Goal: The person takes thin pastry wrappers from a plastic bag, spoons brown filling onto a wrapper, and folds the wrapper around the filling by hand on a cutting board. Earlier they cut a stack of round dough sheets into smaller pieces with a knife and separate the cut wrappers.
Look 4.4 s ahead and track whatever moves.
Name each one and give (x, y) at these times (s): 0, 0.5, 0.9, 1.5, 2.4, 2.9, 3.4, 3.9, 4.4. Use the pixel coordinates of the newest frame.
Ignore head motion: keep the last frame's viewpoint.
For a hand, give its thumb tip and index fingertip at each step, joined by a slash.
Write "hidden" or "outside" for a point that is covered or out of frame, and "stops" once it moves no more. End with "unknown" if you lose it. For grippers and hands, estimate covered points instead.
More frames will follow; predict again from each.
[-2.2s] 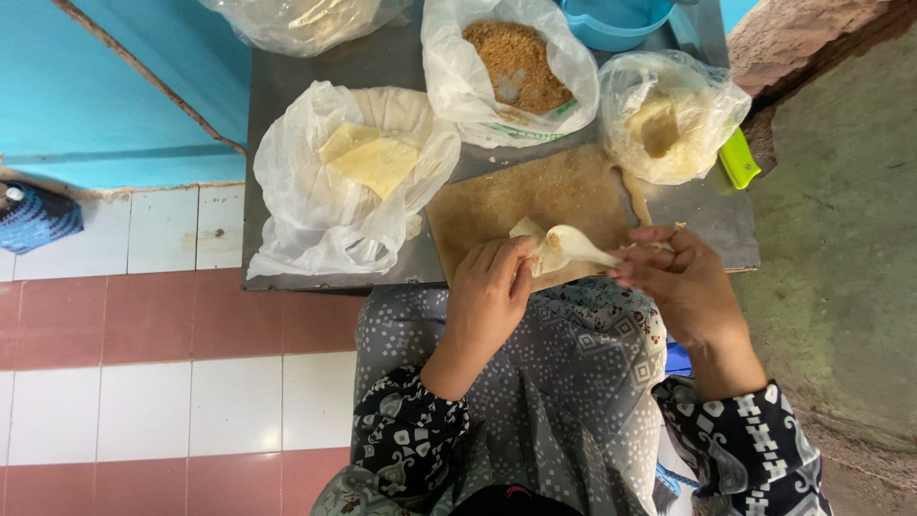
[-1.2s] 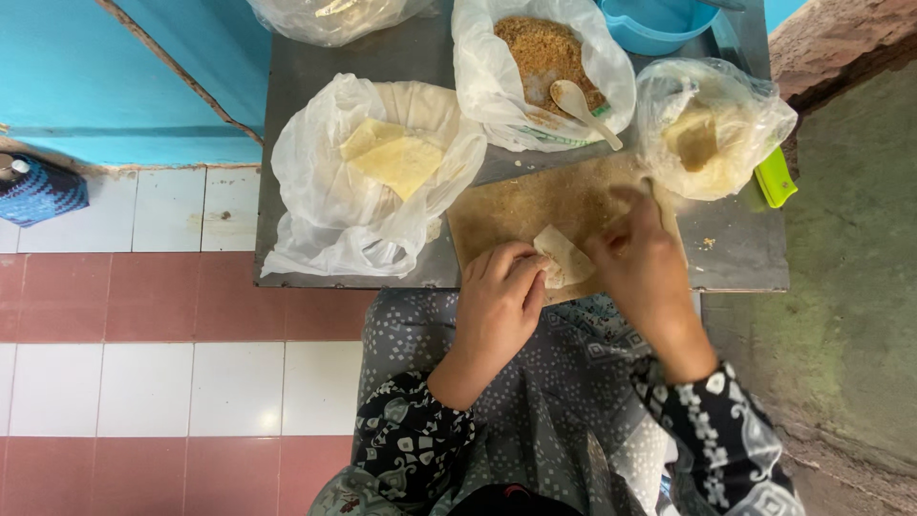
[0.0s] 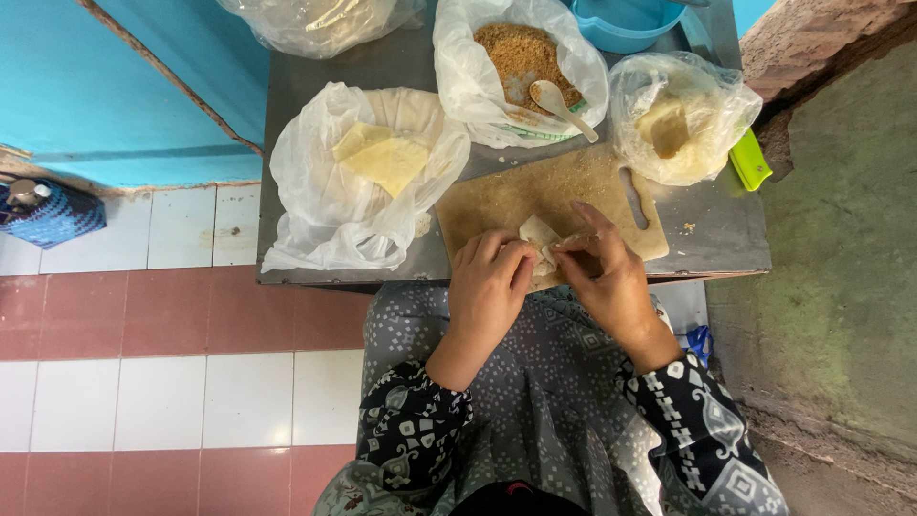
thin triangular pastry wrapper: (542, 244) (537, 236) (535, 235) (542, 233) (534, 236) (533, 235) (531, 232) stops
left hand: (532, 258)/(529, 250) (531, 258)/(525, 248) (531, 268)/(531, 253) (534, 246)/(523, 244) (521, 252)/(518, 244) (517, 250)/(512, 240) (515, 242)/(506, 236) (515, 244)/(523, 234) (513, 255)/(516, 225)
right hand: (557, 259)/(575, 203) (551, 257)/(586, 210) (551, 274)/(546, 236) (545, 255)/(568, 204) (546, 252)/(547, 221) (548, 242)/(549, 212) (546, 242)/(553, 212) (544, 235)/(543, 197) (542, 243)/(541, 209)

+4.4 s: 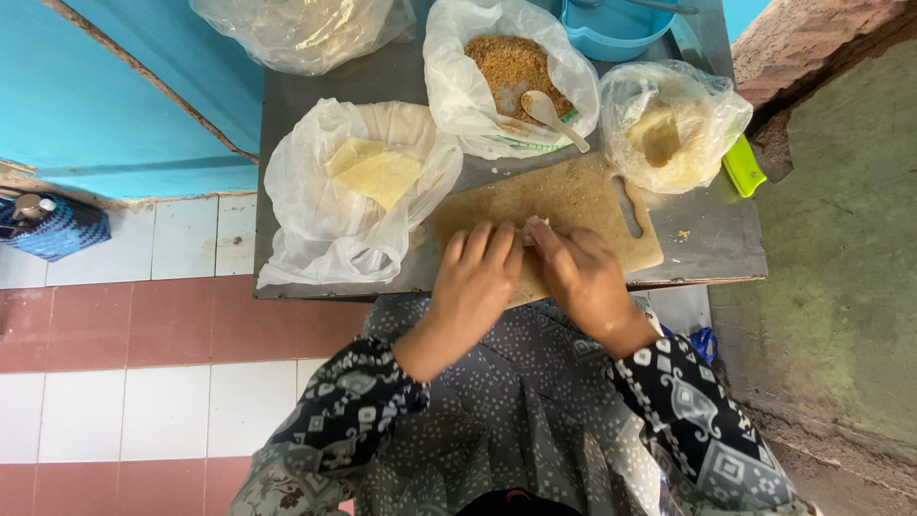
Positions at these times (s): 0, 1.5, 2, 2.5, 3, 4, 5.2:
thin triangular pastry wrapper: hidden (398, 174) (516, 234) (530, 256) (533, 262) (536, 264) (540, 266)
left hand: (510, 264)/(512, 234) (364, 169)/(366, 167) (499, 232)/(487, 213) (502, 248)/(497, 251) (505, 259)/(497, 258) (507, 261)/(499, 259) (513, 272)/(503, 271)
right hand: (538, 251)/(536, 218) (344, 42)/outside (524, 233)/(525, 144) (566, 158)/(567, 122) (641, 143)/(643, 111) (580, 258)/(555, 222) (582, 121)/(596, 72)

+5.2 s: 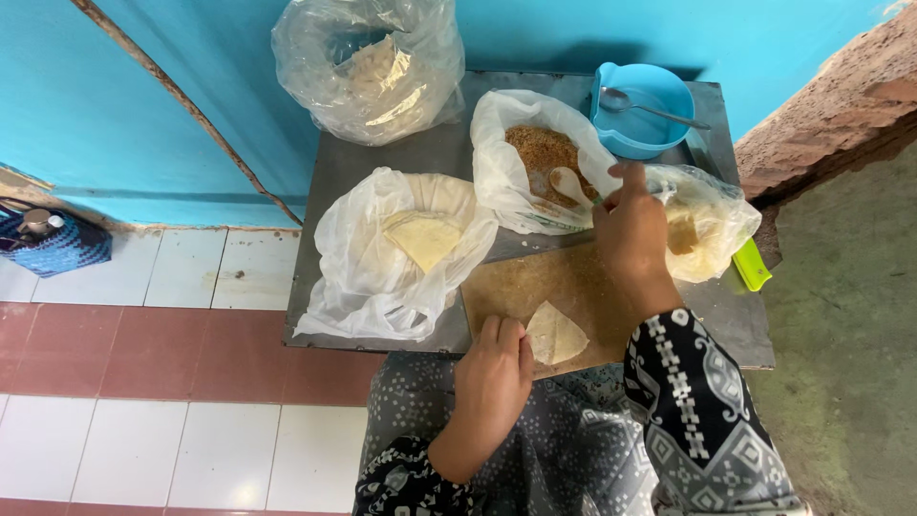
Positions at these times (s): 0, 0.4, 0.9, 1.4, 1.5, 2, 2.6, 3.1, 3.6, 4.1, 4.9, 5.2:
white plastic spoon: (573, 188) (562, 170) (580, 208) (594, 203) (591, 204) (594, 201) (574, 344) (567, 345) (603, 321) (618, 250) (587, 198) (587, 198)
thin triangular pastry wrapper: (555, 335) (556, 335) (554, 332) (548, 330) (547, 329) (547, 331) (537, 326) (547, 327) stops
left hand: (527, 339)/(519, 337) (529, 340)/(523, 327) (529, 332)/(522, 329) (518, 329)/(514, 313) (517, 332)/(512, 314) (515, 331)/(509, 312) (514, 330)/(507, 304) (523, 327)/(515, 300) (533, 331)/(528, 300) (527, 331)/(526, 303) (534, 339)/(530, 328) (536, 340)/(531, 329)
right hand: (599, 204)/(615, 163) (587, 167)/(605, 129) (605, 207)/(630, 179) (616, 204)/(632, 176) (615, 206)/(630, 178) (627, 215)/(652, 190) (620, 365)/(637, 342) (594, 426)/(576, 393) (647, 355)/(670, 342) (652, 272)/(682, 259) (575, 331)/(600, 266) (579, 326)/(598, 267)

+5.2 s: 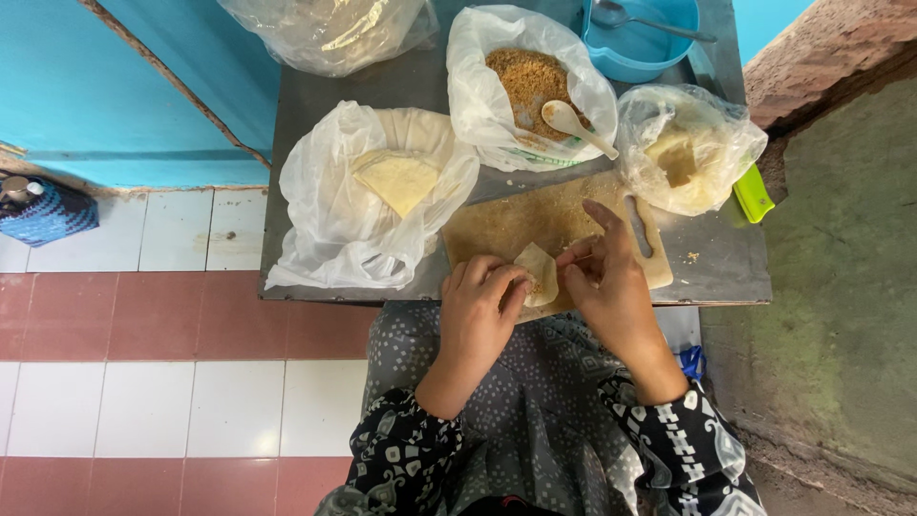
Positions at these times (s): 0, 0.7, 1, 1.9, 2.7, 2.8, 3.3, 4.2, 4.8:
thin triangular pastry wrapper: (536, 277) (537, 272) (534, 265) (535, 257) (528, 258) (532, 256) (550, 234) (539, 255) (534, 259)
knife with lime-green handle: (752, 191) (752, 191) (752, 191) (752, 191) (738, 179) (741, 174) (748, 189) (753, 210) (753, 210)
left hand: (527, 285)/(521, 274) (524, 290)/(527, 281) (529, 310)/(524, 283) (525, 268)/(519, 262) (521, 284)/(518, 276) (522, 286)/(526, 276) (531, 266)/(542, 248) (531, 274)/(525, 268) (523, 271)/(516, 268)
right hand: (571, 269)/(590, 206) (551, 298)/(547, 246) (550, 303)/(548, 267) (541, 269)/(554, 226) (720, 176)/(815, 101) (723, 169)/(807, 89) (739, 209)/(809, 154) (578, 274)/(588, 239) (547, 273)/(566, 224)

